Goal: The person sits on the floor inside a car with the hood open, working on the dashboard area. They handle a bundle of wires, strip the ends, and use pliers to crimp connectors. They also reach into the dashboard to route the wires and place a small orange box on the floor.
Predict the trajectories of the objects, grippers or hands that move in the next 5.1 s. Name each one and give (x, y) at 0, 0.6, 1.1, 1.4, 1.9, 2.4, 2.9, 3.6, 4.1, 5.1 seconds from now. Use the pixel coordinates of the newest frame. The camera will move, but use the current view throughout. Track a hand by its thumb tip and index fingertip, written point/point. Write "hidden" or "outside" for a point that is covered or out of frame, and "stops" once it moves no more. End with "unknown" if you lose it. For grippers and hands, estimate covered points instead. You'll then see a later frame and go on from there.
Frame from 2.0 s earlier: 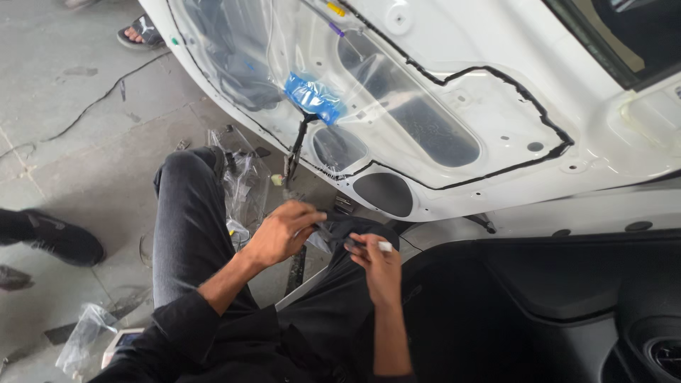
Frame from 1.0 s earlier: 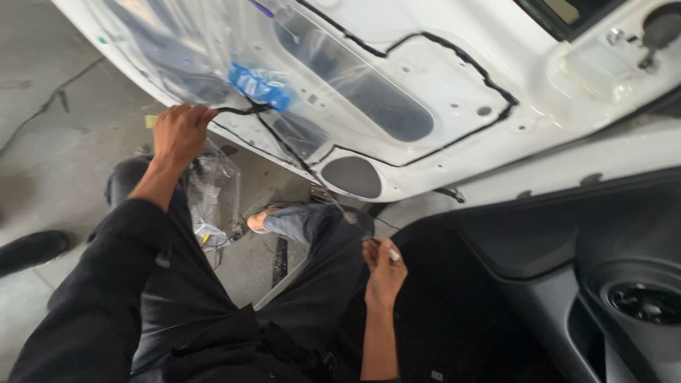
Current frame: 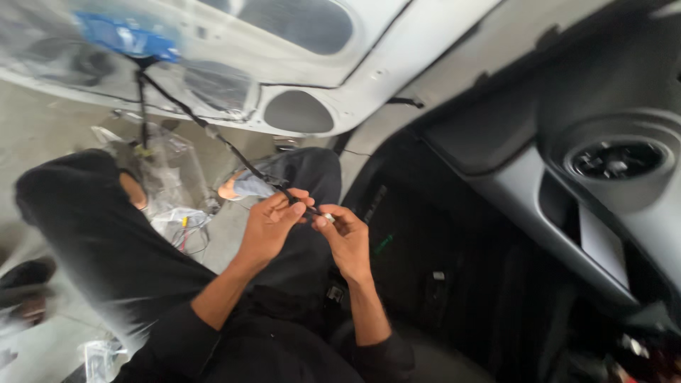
black wiring harness with white connector: (259, 174) (244, 175) (198, 190) (192, 195) (187, 192) (188, 183) (186, 181) (198, 176) (191, 173) (212, 174)
left hand: (297, 204)/(305, 196) (276, 215)/(268, 233) (240, 234)/(233, 253) (217, 232)/(229, 258) (212, 226)/(223, 252) (214, 216)/(227, 241) (214, 215)/(225, 241) (222, 209)/(236, 231) (219, 206)/(233, 227) (238, 203)/(251, 223)
right hand: (317, 221)/(317, 210) (305, 222)/(304, 219) (252, 236)/(256, 255) (243, 231)/(260, 252) (240, 228)/(255, 250) (244, 218)/(244, 243) (242, 218)/(244, 241) (249, 214)/(251, 237) (244, 210)/(247, 234) (263, 206)/(268, 229)

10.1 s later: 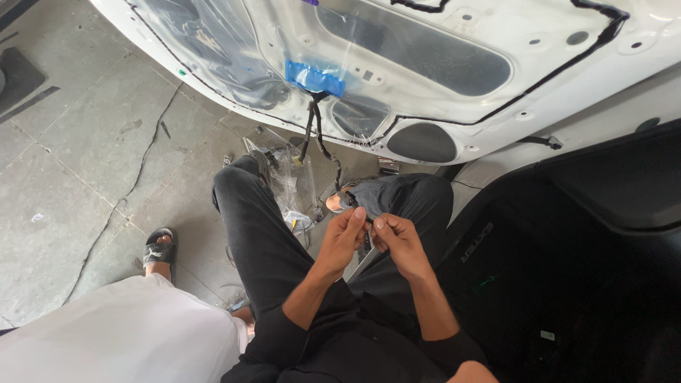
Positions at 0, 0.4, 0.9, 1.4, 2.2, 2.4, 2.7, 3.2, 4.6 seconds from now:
black wiring harness with white connector: (337, 179) (334, 180) (324, 188) (323, 187) (323, 185) (321, 184) stops
left hand: (358, 211)/(365, 229) (357, 211)/(365, 229) (361, 216)/(367, 212) (354, 210)/(363, 210) (346, 204)/(360, 213) (345, 203)/(359, 209) (345, 203)/(358, 205) (346, 204)/(357, 202) (352, 203)/(360, 201)
right hand: (379, 220)/(374, 237) (378, 219)/(374, 234) (390, 211)/(387, 204) (387, 211)/(386, 203) (399, 207)/(391, 206) (398, 208)/(392, 205) (399, 204)/(392, 200) (396, 210)/(391, 199) (403, 207)/(394, 198)

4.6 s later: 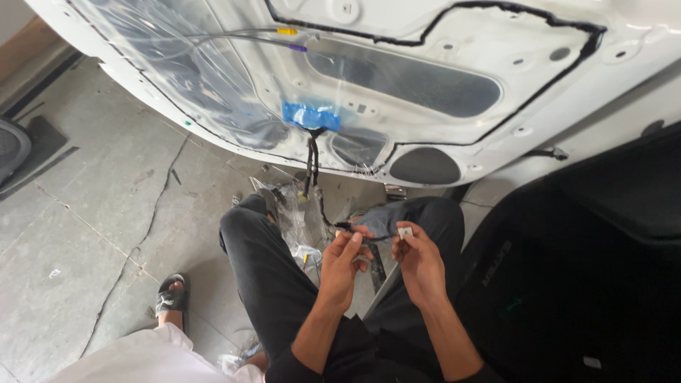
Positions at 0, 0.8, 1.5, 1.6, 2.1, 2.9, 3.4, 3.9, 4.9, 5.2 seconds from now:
black wiring harness with white connector: (323, 215) (326, 222) (328, 220) (329, 221) (329, 220) (332, 228) (324, 223) (318, 229) (363, 229) (360, 229)
left hand: (357, 235)/(365, 231) (360, 241)/(368, 238) (362, 239)/(369, 236) (362, 239)/(369, 236) (368, 242)/(373, 236) (368, 248)/(371, 244) (353, 245)/(355, 255) (355, 251)/(352, 256) (425, 283)/(421, 271) (422, 284)/(414, 279)
right hand: (410, 234)/(399, 225) (413, 240)/(401, 229) (413, 237)/(402, 228) (413, 237)/(403, 227) (410, 237)/(402, 227) (405, 239)/(402, 229) (378, 242)/(377, 233) (385, 238)/(380, 232) (431, 269)/(424, 267) (429, 278)/(423, 275)

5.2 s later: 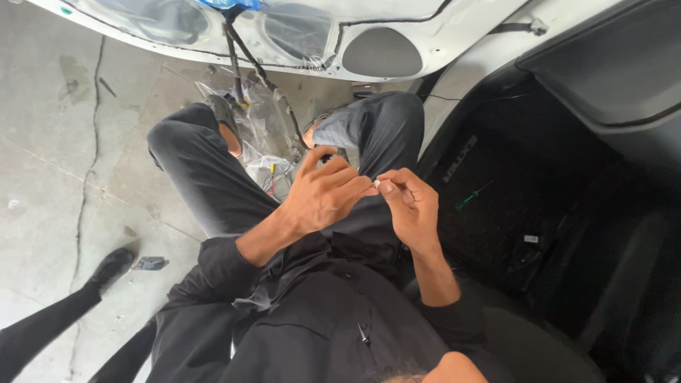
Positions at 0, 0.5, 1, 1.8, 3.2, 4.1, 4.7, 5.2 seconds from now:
black wiring harness with white connector: (298, 133) (283, 143) (333, 217) (331, 140) (283, 123) (325, 138) (374, 128) hidden
small orange box: hidden hidden (528, 354) (528, 354) (497, 179) (467, 180) (650, 188) (650, 188)
left hand: (373, 191)/(364, 186) (355, 195)/(352, 189) (349, 212)/(340, 213) (334, 146)/(335, 142) (318, 139)/(306, 139) (365, 147)/(354, 140) (376, 134)/(368, 120) (342, 36)/(327, 41)
right hand: (383, 184)/(377, 181) (373, 190)/(367, 188) (362, 206)/(362, 219) (535, 379)/outside (483, 185)/(475, 186) (470, 163)/(476, 171) (551, 185)/(548, 169) (624, 185)/(622, 177)

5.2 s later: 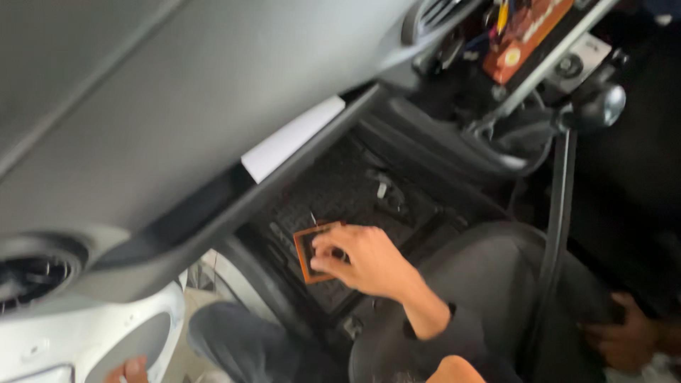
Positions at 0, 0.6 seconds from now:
left hand: (136, 344)/(139, 350) (157, 337)/(149, 350)

